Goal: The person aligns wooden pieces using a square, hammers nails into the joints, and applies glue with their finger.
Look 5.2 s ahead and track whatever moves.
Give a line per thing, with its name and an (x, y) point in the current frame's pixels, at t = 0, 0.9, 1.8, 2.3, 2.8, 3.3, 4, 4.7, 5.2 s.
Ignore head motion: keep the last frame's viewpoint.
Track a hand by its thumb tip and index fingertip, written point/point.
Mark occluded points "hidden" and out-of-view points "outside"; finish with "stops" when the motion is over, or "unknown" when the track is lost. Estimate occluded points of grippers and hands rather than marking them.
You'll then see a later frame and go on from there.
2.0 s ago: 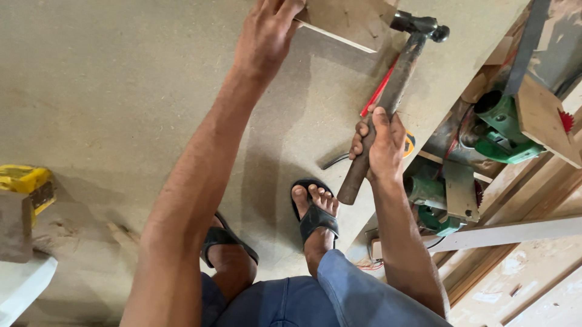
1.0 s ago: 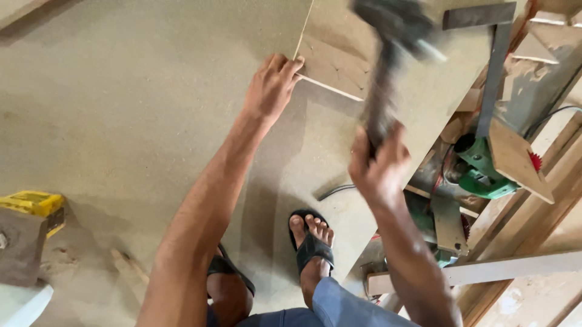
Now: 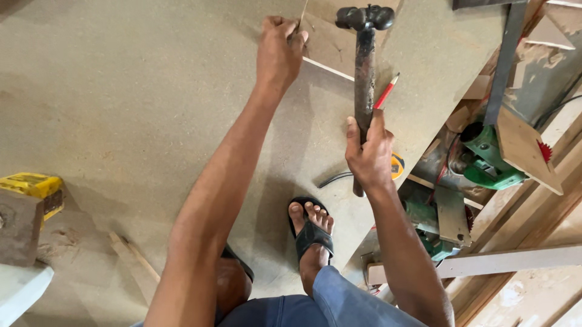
ball-peen hammer: (365, 82) (358, 86) (380, 74) (335, 65) (334, 53) (337, 42) (358, 87) (371, 77) (401, 95)
left hand: (303, 33)/(296, 20) (299, 54)/(288, 44) (286, 52)/(280, 48) (285, 51)/(279, 44) (282, 46)/(277, 40) (279, 38)/(272, 31) (289, 33)/(284, 21) (285, 51)/(277, 45) (285, 53)/(273, 37)
right hand: (349, 120)/(361, 115) (348, 119)/(359, 112) (347, 109)/(359, 101) (335, 97)/(350, 86) (332, 86)/(347, 76) (328, 87)/(343, 80) (333, 121)/(339, 124) (345, 107)/(350, 110) (372, 121)/(373, 123)

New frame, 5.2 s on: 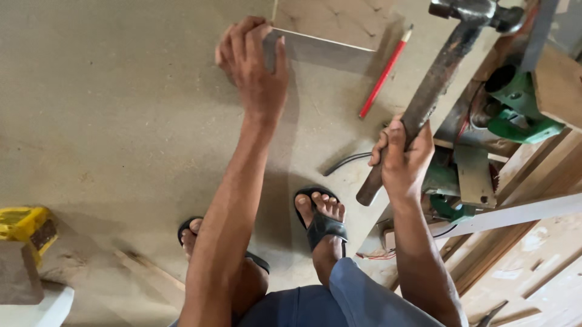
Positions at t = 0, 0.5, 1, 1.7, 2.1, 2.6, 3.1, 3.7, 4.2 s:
ball-peen hammer: (430, 89) (419, 90) (404, 88) (380, 72) (381, 67) (371, 70) (371, 63) (425, 59) (387, 60)
left hand: (282, 41)/(266, 23) (346, 55)/(353, 24) (341, 47)/(342, 22) (333, 53)/(329, 31) (331, 51)/(328, 31) (327, 51)/(326, 31) (330, 49)/(327, 28) (325, 49)/(323, 32) (328, 48)/outside
right hand: (394, 122)/(395, 123) (389, 123)/(389, 124) (383, 122)/(388, 121) (372, 106)/(390, 97) (375, 98)/(394, 86) (364, 100)/(380, 91) (362, 105)/(379, 98) (379, 118)/(399, 108) (366, 104)/(381, 99)

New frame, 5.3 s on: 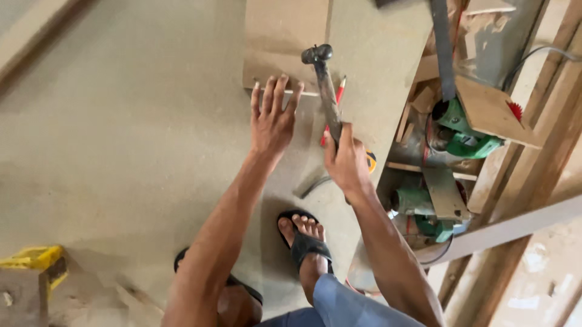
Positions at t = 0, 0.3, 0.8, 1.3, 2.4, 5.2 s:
ball-peen hammer: (331, 109) (378, 105) (330, 96) (331, 89) (364, 131) (320, 157)
left hand: (289, 106)/(299, 78) (288, 105)/(297, 76) (279, 102)/(293, 74) (277, 101)/(293, 72) (291, 88)/(292, 44) (258, 76)/(263, 23)
right hand: (329, 133)/(342, 124) (342, 134)/(358, 127) (330, 119)/(349, 108) (327, 118)/(348, 106) (349, 156)/(357, 155) (329, 176)/(339, 159)

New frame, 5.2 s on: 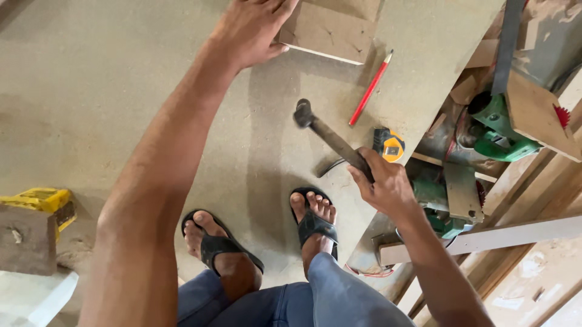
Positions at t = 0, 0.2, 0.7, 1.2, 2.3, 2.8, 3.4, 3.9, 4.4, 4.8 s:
ball-peen hammer: (341, 147) (355, 133) (510, 173) (399, 115) (470, 151) (487, 177) (349, 98) (312, 106) (441, 107) (418, 157)
left hand: (281, 51)/outside (281, 48)/outside (291, 76)/(304, 42) (296, 90)/(305, 57) (286, 90)/(299, 54) (288, 91)/(299, 56) (280, 99)/(297, 61) (251, 110)/(240, 77) (251, 115)/(242, 84) (253, 118)/(244, 83)
right hand: (349, 169)/(362, 151) (351, 156)/(358, 150) (407, 166)/(403, 170) (367, 146)/(375, 143) (379, 158)/(383, 157) (367, 153)/(376, 153) (339, 126)/(352, 118) (320, 130)/(338, 120) (351, 147)/(353, 150) (330, 149)/(341, 147)

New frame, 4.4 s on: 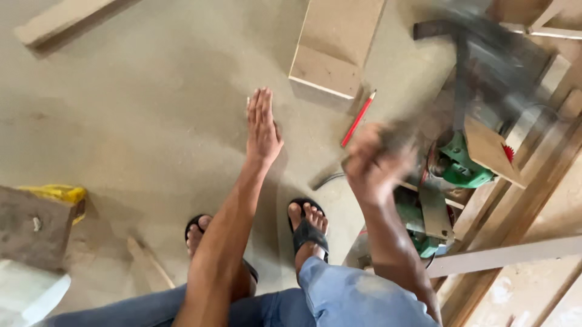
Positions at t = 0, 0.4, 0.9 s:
ball-peen hammer: (426, 111) (410, 154) (408, 157)
right hand: (356, 143)/(358, 147) (338, 148)/(347, 148) (338, 145)/(340, 145)

